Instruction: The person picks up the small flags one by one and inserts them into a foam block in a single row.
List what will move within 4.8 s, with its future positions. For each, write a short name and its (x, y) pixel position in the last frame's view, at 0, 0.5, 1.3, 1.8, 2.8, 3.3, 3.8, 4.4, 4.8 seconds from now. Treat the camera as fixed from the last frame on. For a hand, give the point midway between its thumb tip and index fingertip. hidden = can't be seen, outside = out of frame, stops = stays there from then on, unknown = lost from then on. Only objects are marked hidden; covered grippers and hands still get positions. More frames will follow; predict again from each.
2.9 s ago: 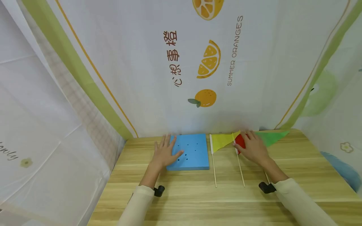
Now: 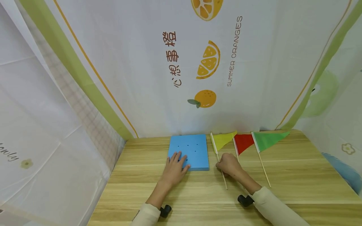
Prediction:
yellow pennant flag on a stick: (219, 143) (221, 142) (219, 122) (216, 114) (197, 109) (191, 106) (187, 107) (181, 106) (178, 108)
right hand: (219, 168) (218, 165) (215, 153) (209, 144) (191, 130) (185, 129) (181, 128) (176, 129) (173, 130)

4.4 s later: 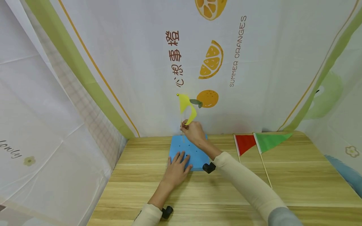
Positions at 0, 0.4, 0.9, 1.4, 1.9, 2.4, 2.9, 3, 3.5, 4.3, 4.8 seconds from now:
yellow pennant flag on a stick: (183, 105) (180, 108) (178, 110) (178, 113) (177, 113) (179, 112) (173, 114) stops
right hand: (178, 129) (175, 130) (173, 131) (173, 134) (174, 134) (174, 136) (172, 136) (172, 136) (179, 132) (207, 134) (226, 137)

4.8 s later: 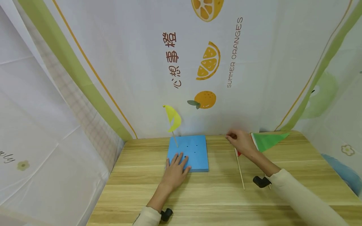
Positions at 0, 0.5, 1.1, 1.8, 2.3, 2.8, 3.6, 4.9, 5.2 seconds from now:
red pennant flag on a stick: (239, 152) (239, 152) (239, 152) (240, 146) (239, 145) (241, 145) (241, 144) (236, 129) (237, 123)
right hand: (224, 137) (236, 144) (239, 162) (237, 166) (240, 168) (241, 170) (242, 169) (239, 154) (240, 147)

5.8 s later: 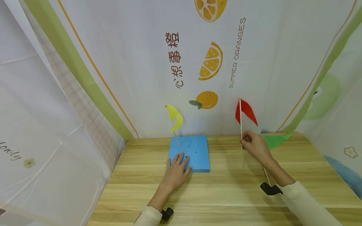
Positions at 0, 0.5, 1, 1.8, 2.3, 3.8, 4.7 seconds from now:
red pennant flag on a stick: (242, 114) (240, 104) (230, 98) (213, 97) (205, 98) (187, 107) (186, 114)
right hand: (239, 140) (234, 133) (224, 129) (208, 125) (199, 124) (183, 130) (183, 135)

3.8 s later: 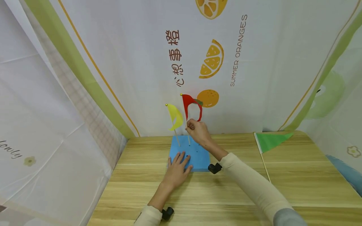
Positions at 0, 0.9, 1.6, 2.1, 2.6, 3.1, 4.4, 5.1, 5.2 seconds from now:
red pennant flag on a stick: (187, 105) (187, 112) stops
right hand: (184, 128) (184, 134) (188, 133) (202, 138) (226, 141) (245, 143) (262, 160) (264, 165) (264, 165)

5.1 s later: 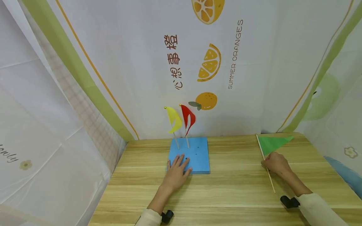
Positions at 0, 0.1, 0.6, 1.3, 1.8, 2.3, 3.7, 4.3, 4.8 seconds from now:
green pennant flag on a stick: (268, 146) (268, 146) (269, 145) (265, 140) (263, 128) (263, 120) (244, 108) (233, 106) (224, 103)
right hand: (263, 166) (263, 166) (262, 164) (261, 156) (260, 151) (258, 146) (238, 132) (224, 126) (216, 123)

